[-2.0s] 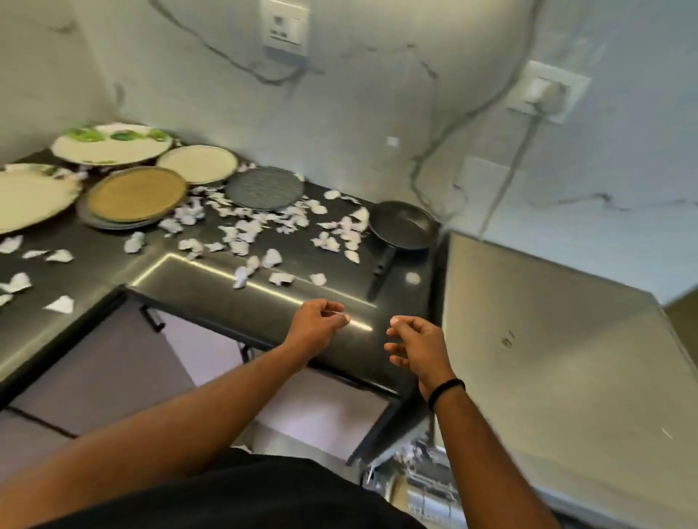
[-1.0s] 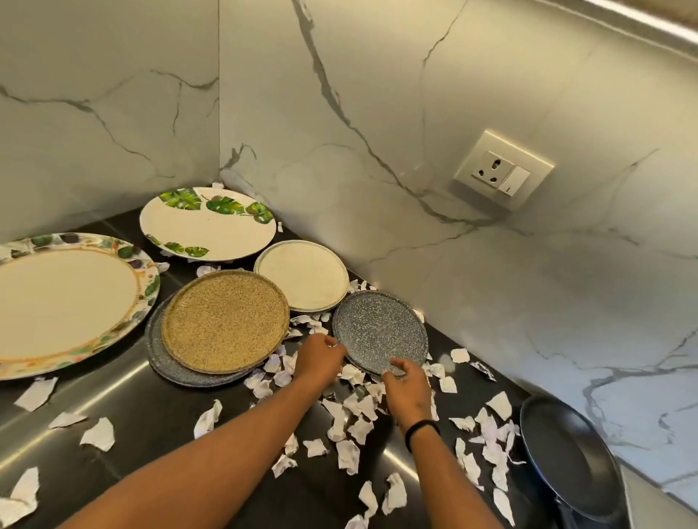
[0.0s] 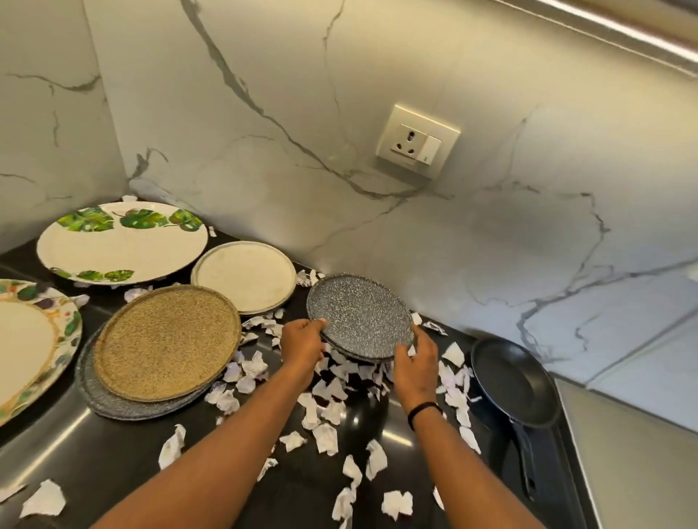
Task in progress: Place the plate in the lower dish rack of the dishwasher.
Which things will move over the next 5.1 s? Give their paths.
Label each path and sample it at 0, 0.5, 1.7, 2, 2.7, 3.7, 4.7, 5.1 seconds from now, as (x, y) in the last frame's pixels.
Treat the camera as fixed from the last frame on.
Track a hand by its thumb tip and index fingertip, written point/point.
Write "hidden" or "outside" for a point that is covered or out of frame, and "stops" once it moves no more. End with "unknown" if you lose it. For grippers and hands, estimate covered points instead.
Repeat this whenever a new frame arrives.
grey speckled plate: (359, 316) (464, 428) outside outside outside outside outside outside
left hand: (322, 324)/(322, 333) (409, 399)/(412, 416) outside outside outside outside outside outside
right hand: (399, 345)/(411, 325) (533, 451)/(528, 457) outside outside outside outside outside outside

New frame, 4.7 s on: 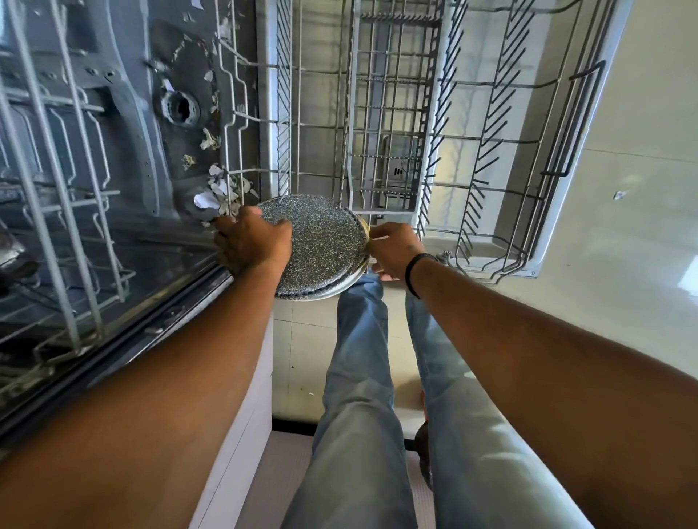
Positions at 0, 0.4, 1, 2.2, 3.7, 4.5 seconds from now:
grey speckled plate: (310, 245) (300, 246) (300, 245) (304, 244) (296, 230) (296, 230)
left hand: (284, 221)/(260, 212) (245, 232)/(226, 230) (253, 224)/(238, 231) (254, 228)/(209, 228) unknown
right hand: (362, 249)/(361, 239) (360, 254)/(365, 251) (347, 239)/(358, 249) (363, 236)/(369, 244) unknown

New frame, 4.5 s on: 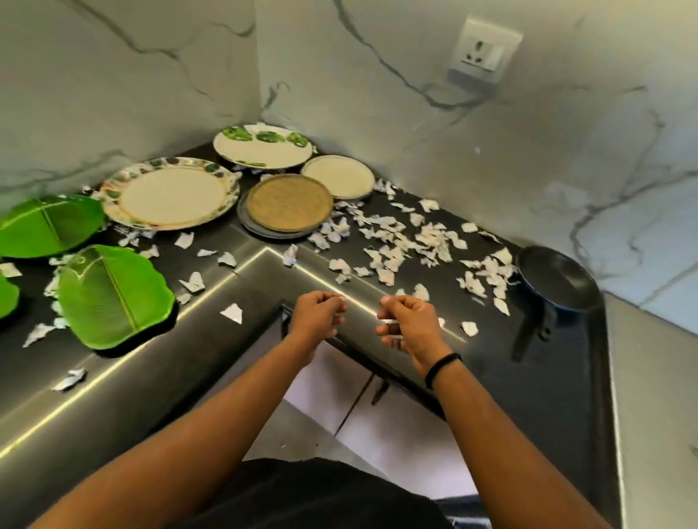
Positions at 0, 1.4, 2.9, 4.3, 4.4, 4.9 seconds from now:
tan speckled plate: (289, 203) (298, 181) outside outside outside outside
left hand: (342, 302)/(346, 306) (258, 192)/(262, 196) outside outside outside outside
right hand: (382, 299)/(379, 305) (336, 206)/(334, 194) outside outside outside outside

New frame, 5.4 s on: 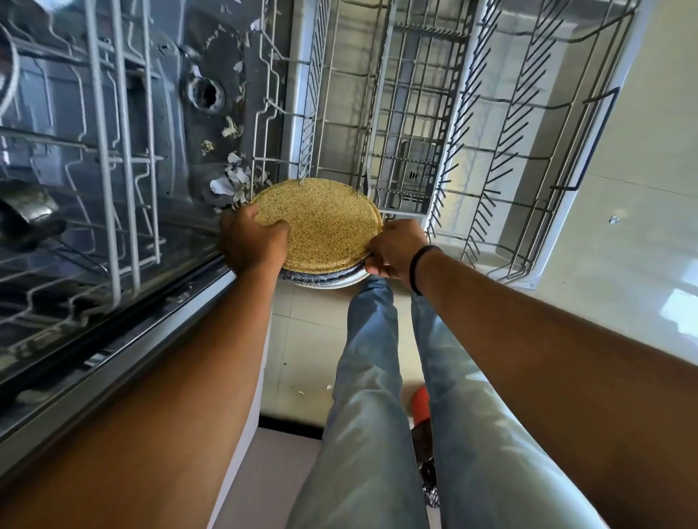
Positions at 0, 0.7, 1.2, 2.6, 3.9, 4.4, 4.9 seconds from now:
left hand: (287, 222)/(260, 205) (283, 226)/(253, 208) (318, 225)/(287, 201) unknown
right hand: (374, 250)/(371, 245) (362, 253)/(370, 240) (383, 226)/(385, 229) unknown

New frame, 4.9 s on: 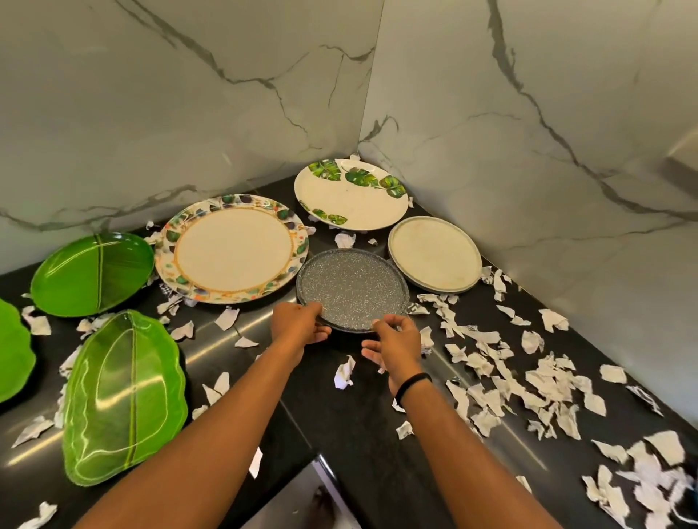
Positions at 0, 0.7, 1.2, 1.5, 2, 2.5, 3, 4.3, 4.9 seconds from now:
dark grey speckled plate: (352, 289) (372, 371) outside outside hidden outside outside outside outside
left hand: (318, 312)/(319, 319) (294, 371)/(295, 378) (515, 516)/outside outside unknown
right hand: (375, 321)/(383, 319) (413, 384)/(437, 377) outside outside unknown

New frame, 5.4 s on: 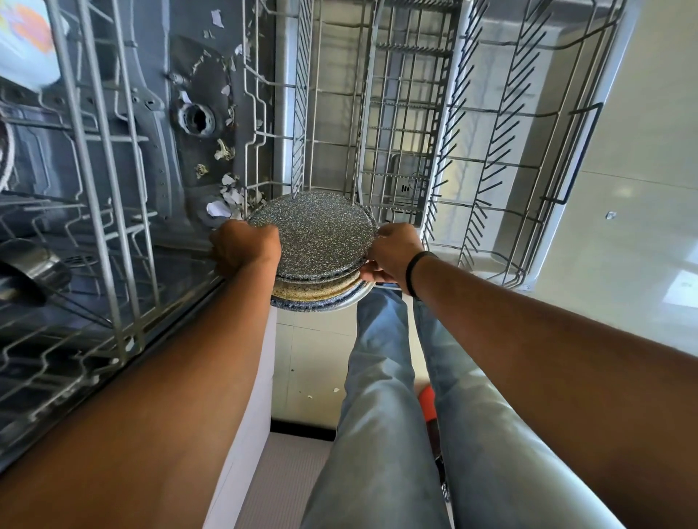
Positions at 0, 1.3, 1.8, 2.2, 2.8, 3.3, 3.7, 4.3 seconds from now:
dark grey speckled plate: (313, 236) (318, 239) (316, 240) (315, 252) (315, 252) (315, 252) hidden hidden
left hand: (271, 233)/(259, 233) (321, 233)/(299, 214) (342, 235)/(324, 210) (325, 235)/(292, 199) unknown
right hand: (374, 257)/(373, 239) (381, 251)/(379, 247) (395, 253)/(388, 251) (416, 221)/(411, 228) unknown

